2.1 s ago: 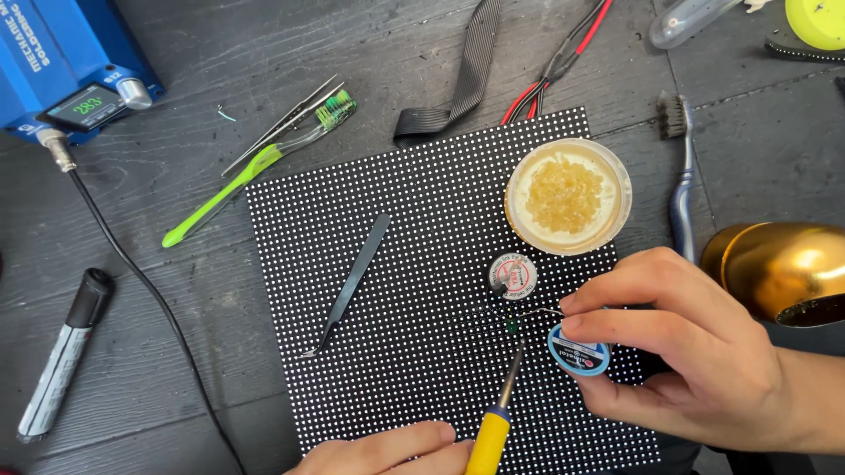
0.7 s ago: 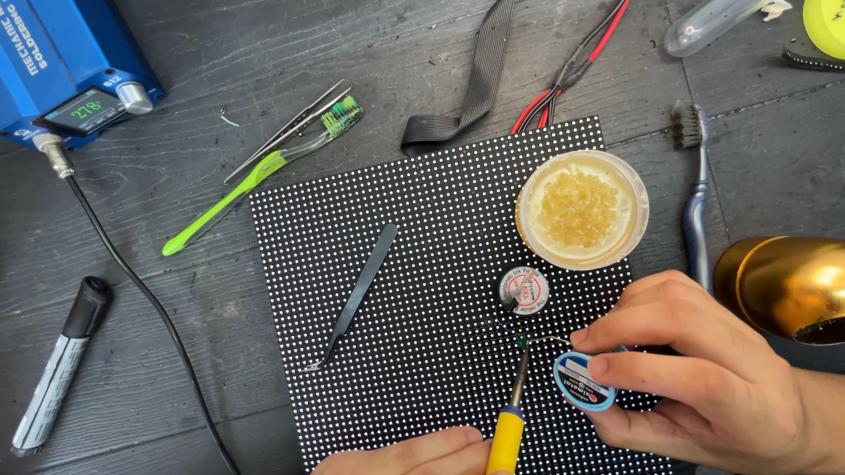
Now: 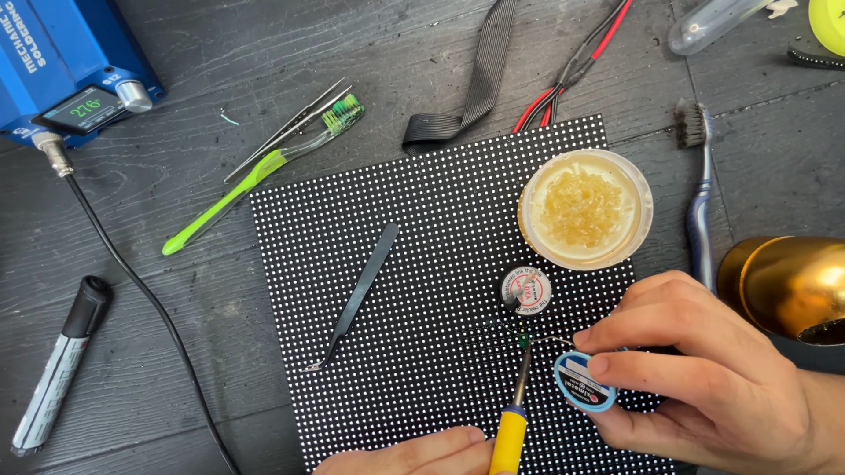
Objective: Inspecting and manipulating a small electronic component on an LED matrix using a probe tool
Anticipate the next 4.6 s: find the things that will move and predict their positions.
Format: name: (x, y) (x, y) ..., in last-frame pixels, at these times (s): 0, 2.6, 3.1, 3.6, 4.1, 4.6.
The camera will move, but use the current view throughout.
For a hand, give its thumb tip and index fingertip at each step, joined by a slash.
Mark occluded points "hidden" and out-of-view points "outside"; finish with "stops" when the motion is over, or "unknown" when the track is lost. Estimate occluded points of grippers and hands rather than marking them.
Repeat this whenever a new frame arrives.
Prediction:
soldering iron with yellow and blue handle: (510, 438) hidden hidden (514, 438) (518, 437) (469, 466)
small blue spool of solder wire: (586, 380) (584, 375) (579, 371) (576, 369) (596, 368) (696, 394)
right hand: (592, 411)/(595, 368) (590, 407)/(593, 363) (582, 405)/(591, 359) (582, 402)/(590, 355) (598, 403)/(605, 353) (669, 439)/(713, 379)

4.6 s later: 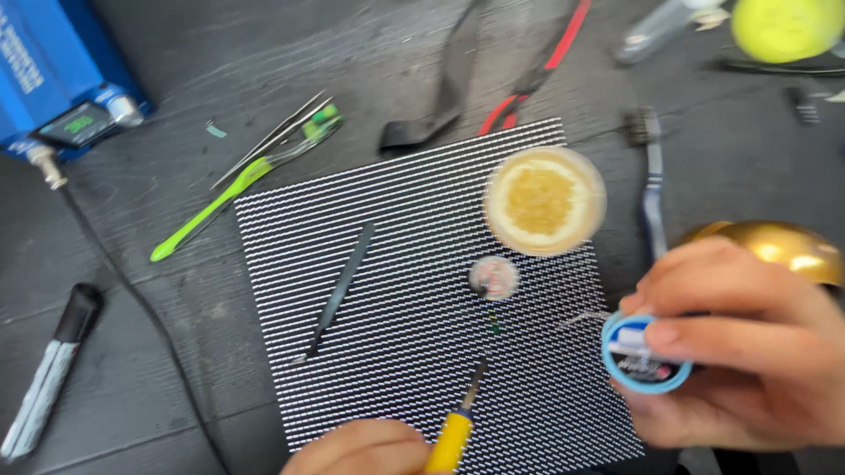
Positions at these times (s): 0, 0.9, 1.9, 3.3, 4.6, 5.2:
soldering iron with yellow and blue handle: (452, 439) outside outside (455, 462) (456, 464) (461, 458)
small blue spool of solder wire: (647, 352) outside (638, 428) (545, 368) stops
right hand: (628, 397)/(659, 335) outside (616, 455)/(637, 394) (550, 393)/(541, 347) (548, 391)/(537, 345) (538, 388)/(534, 342)

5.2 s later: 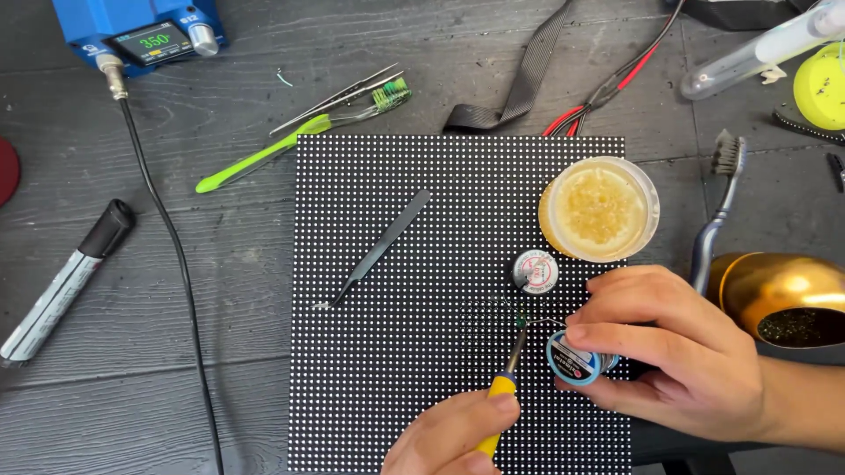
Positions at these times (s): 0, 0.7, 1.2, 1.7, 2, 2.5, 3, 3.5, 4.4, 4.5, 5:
left hand: outside/(486, 471) outside/(490, 468) outside/(496, 454) (477, 459)/(503, 409) (481, 467)/(504, 435) (479, 454)/(509, 410) stops

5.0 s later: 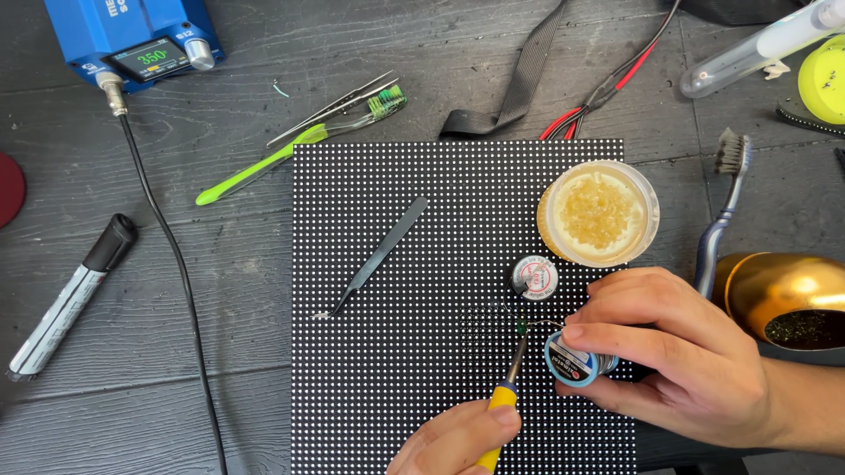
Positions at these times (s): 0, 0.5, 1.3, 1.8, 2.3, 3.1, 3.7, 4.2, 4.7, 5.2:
left hand: (482, 462)/(511, 420) (480, 463)/(509, 421) (481, 465)/(509, 424) (479, 464)/(503, 422) (484, 464)/(507, 421) (486, 467)/(512, 419) (487, 467)/(514, 422) (486, 468)/(513, 423) outside outside/(502, 451)

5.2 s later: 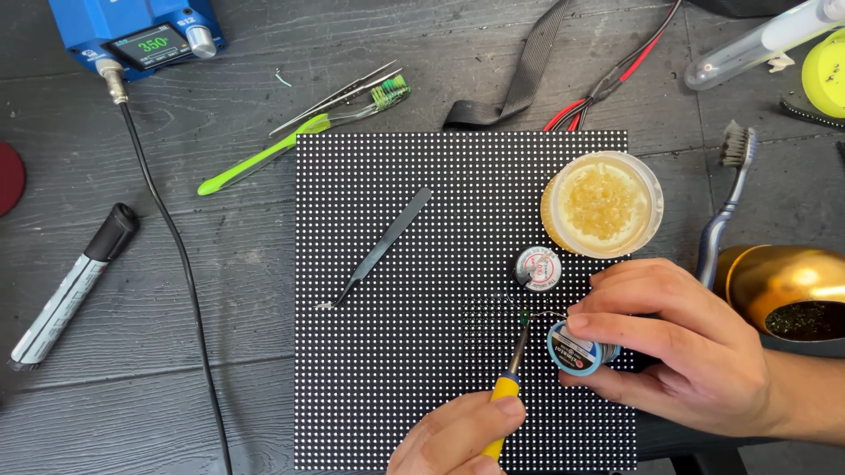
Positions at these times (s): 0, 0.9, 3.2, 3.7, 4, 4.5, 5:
soldering iron with yellow and blue handle: (498, 430) (489, 437) hidden hidden hidden (518, 444) (523, 430)
small blue spool of solder wire: (578, 347) (578, 347) outside (797, 416) (707, 376) (640, 355) (618, 358)
left hand: (494, 464)/(505, 437) (478, 462)/(506, 418) unknown
right hand: (570, 379)/(578, 323) (570, 376)/(578, 321) outside (799, 436)/(790, 405) (696, 391)/(703, 351) (633, 375)/(642, 340) (634, 386)/(622, 343)

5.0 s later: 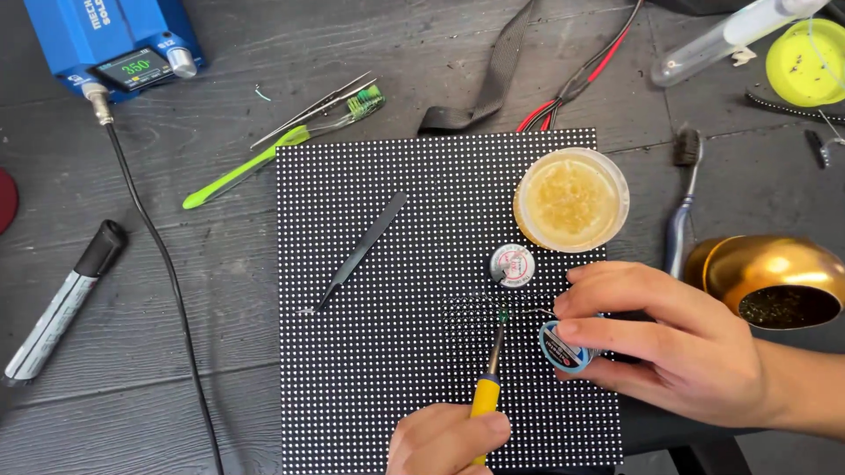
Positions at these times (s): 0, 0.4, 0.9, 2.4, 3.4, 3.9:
left hand: (479, 451)/(498, 425) (492, 460)/(504, 420) (492, 461)/(505, 420) (493, 459)/(507, 422) (499, 466)/(507, 424) (493, 462)/(508, 427)

